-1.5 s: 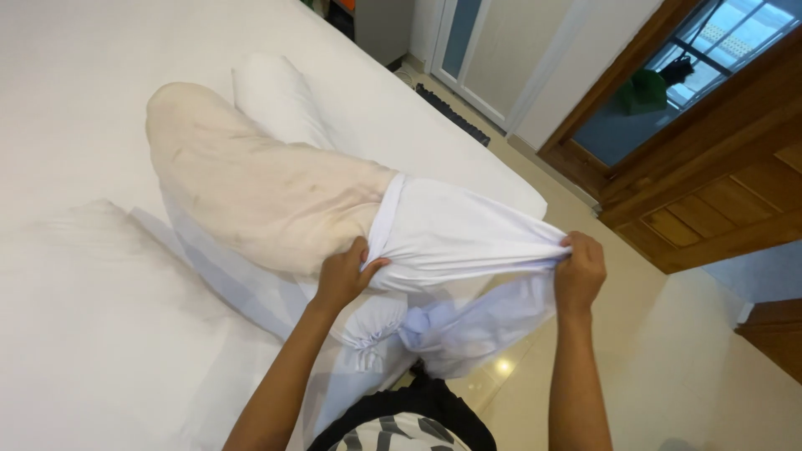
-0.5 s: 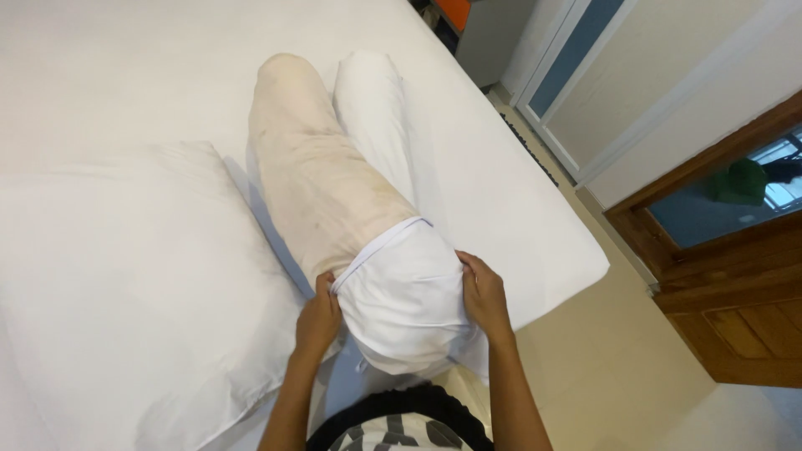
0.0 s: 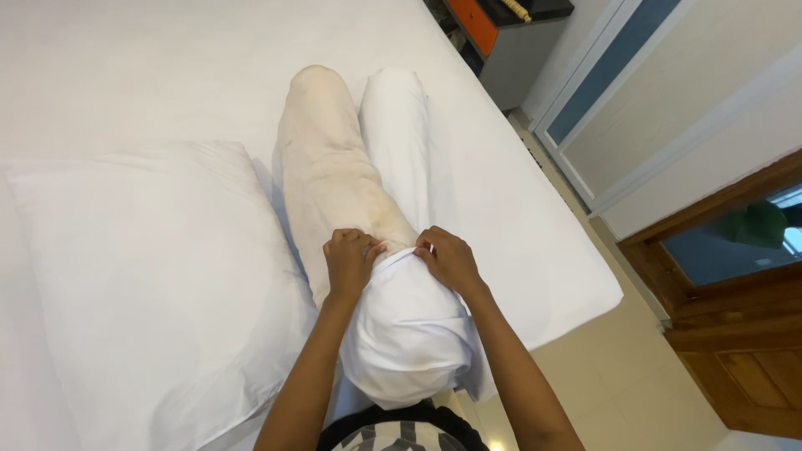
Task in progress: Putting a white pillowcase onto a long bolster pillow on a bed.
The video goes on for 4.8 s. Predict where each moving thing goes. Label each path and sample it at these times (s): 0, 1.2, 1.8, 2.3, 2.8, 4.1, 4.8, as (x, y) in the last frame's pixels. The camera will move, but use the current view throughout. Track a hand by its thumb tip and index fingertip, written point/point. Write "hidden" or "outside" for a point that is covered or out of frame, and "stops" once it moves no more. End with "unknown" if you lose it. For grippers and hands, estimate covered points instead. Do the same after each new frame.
long beige bolster pillow: (353, 219) (345, 206) (345, 202) (348, 200) (368, 195) (332, 215) (298, 240)
white bolster pillowcase: (407, 326) (397, 288) (428, 261) (399, 285) (446, 296) (364, 319) (354, 355)
left hand: (384, 248)/(380, 246) (353, 224)/(351, 223) (378, 297)/(370, 309) (317, 246)/(333, 253) (394, 238)/(403, 252) (305, 244)/(296, 239) (299, 308)/(288, 289)
right hand: (416, 251)/(419, 250) (392, 305)/(404, 270) (420, 279)/(443, 259) (413, 313)/(426, 315) (434, 215)/(445, 208) (359, 253)/(374, 232) (344, 307)/(343, 292)

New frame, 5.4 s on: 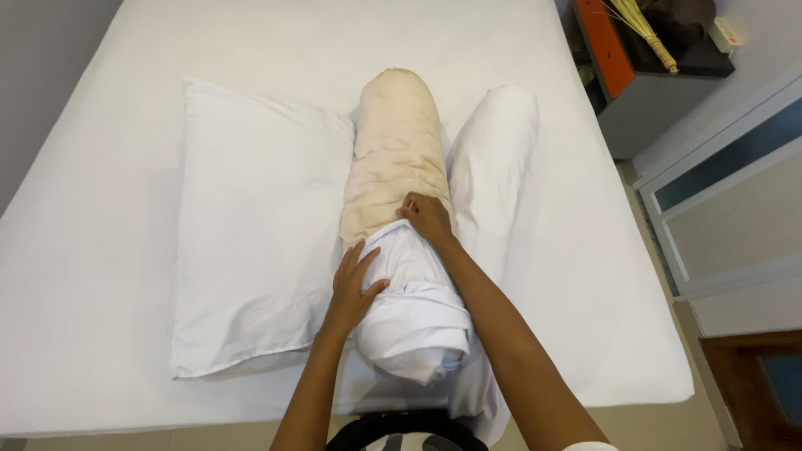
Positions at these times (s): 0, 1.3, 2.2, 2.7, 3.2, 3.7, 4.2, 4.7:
long beige bolster pillow: (397, 210) (401, 214) (403, 244) stops
white bolster pillowcase: (414, 307) (404, 315) (393, 363) (389, 423) outside outside outside outside
left hand: (392, 281)/(378, 246) (416, 365)/(418, 346) (352, 446)/(368, 428) outside outside outside outside outside
right hand: (401, 216)/(404, 216) (463, 300)/(469, 287) outside outside outside outside outside outside

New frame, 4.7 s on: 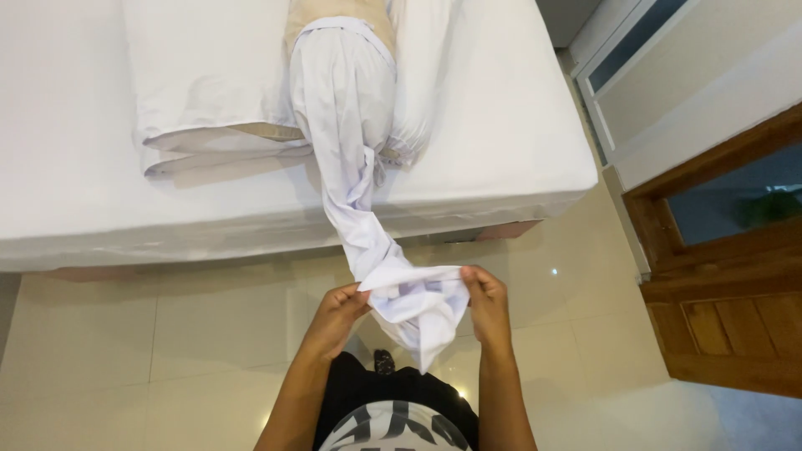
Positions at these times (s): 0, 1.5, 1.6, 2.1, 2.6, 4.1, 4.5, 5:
white bolster pillowcase: (357, 219) (365, 231) (360, 231) (372, 239) (377, 221) (336, 229) (347, 233) (351, 232)
left hand: (365, 291)/(376, 287) (339, 283)/(368, 267) (349, 294)/(362, 268) (371, 286)/(323, 248) (395, 290)/(397, 279) (354, 338)/(365, 330) (364, 322)/(346, 297) (378, 327)/(368, 310)
right hand: (464, 270)/(452, 274) (444, 263)/(443, 244) (421, 308)/(421, 265) (429, 286)/(430, 308) (471, 243)/(457, 263) (427, 315)/(422, 268) (398, 332)/(382, 297) (422, 296)/(424, 248)

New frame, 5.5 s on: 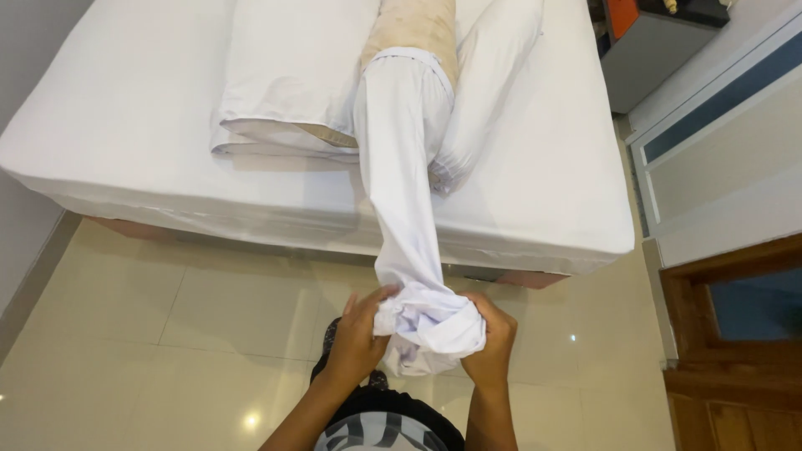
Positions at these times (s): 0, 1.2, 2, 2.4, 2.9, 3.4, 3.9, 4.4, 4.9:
white bolster pillowcase: (409, 232) (400, 204) (393, 189) (406, 176) (394, 174) (399, 127) (404, 130) (402, 120) (398, 129)
left hand: (391, 336)/(391, 300) (403, 277)/(403, 246) (375, 220)/(385, 193) (404, 201)/(373, 153) (381, 191)/(393, 180) (374, 146)/(376, 133) (378, 135)/(381, 122) (402, 119)/(370, 83) (344, 160)/(346, 131)
right hand: (449, 321)/(453, 301) (451, 249)/(436, 250) (410, 249)/(405, 223) (450, 217)/(451, 201) (461, 193)/(471, 177) (410, 172)/(422, 134) (423, 163)/(432, 132) (447, 162)/(445, 153) (426, 179)/(460, 154)

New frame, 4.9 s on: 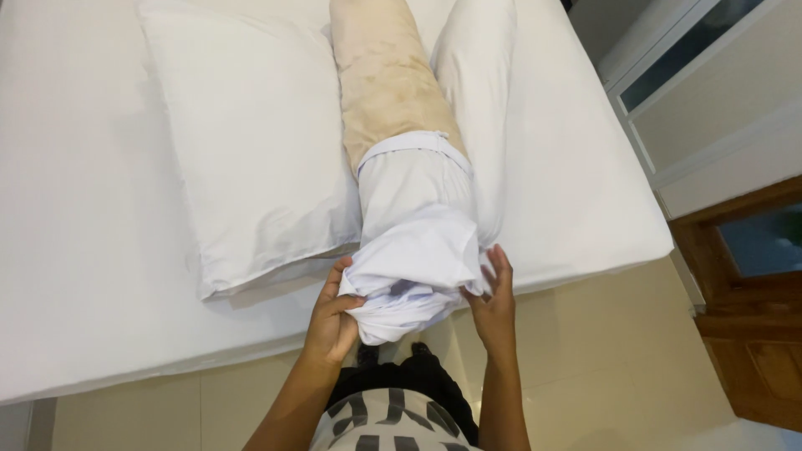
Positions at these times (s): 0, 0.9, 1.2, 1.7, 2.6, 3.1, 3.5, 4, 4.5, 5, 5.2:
white bolster pillowcase: (414, 241) (417, 267) (414, 250) (414, 238) (423, 235) (425, 231) (423, 221) (429, 233) (433, 232) (431, 228) (426, 223)
left hand: (364, 309)/(351, 264) (420, 267)/(408, 268) (399, 234)/(399, 254) (366, 218)/(385, 218) (386, 277)/(400, 263) (437, 249)/(431, 203) (434, 227)/(426, 192) (416, 252)/(424, 228) (409, 239)/(435, 222) (424, 270)/(437, 234) (398, 267)/(424, 229)
right hand: (466, 292)/(497, 249) (474, 254)/(489, 233) (431, 304)/(455, 250) (462, 308)/(502, 270) (504, 242)/(493, 219) (437, 283)/(465, 245) (440, 270)/(473, 238) (477, 238)/(484, 222) (412, 298)/(422, 275) (435, 301)/(440, 277) (470, 262)/(465, 234)

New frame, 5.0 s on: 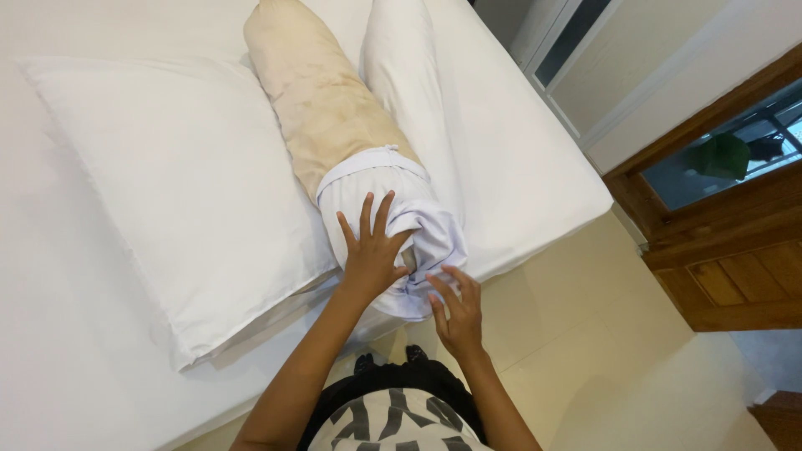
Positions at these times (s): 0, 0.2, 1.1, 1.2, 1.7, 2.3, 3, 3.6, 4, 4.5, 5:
long beige bolster pillow: (341, 128) (341, 128) (341, 128) (341, 128) (341, 128) (341, 128) (343, 130) (349, 127) (336, 123) (339, 112) (331, 104)
white bolster pillowcase: (401, 228) (395, 224) (396, 219) (394, 219) (398, 210) (402, 207) (395, 217) (389, 218) (394, 207) (373, 186) (366, 174)
left hand: (405, 270)/(408, 232) (378, 274)/(394, 230) (401, 221)/(408, 216) (405, 224)/(413, 221) (409, 272)/(410, 215) (406, 270)/(409, 207) (422, 210)/(424, 201) (410, 193)/(409, 189) (394, 190)/(386, 165) (352, 243)/(343, 226) (407, 249)/(409, 251)
right hand: (424, 298)/(422, 274) (446, 250)/(435, 225) (431, 202)/(438, 207) (430, 199)/(439, 198) (427, 259)/(431, 252) (421, 248)/(430, 259) (415, 245)/(428, 253) (404, 240)/(419, 248) (404, 228)/(418, 252) (416, 179)/(423, 199) (410, 151)/(419, 165)

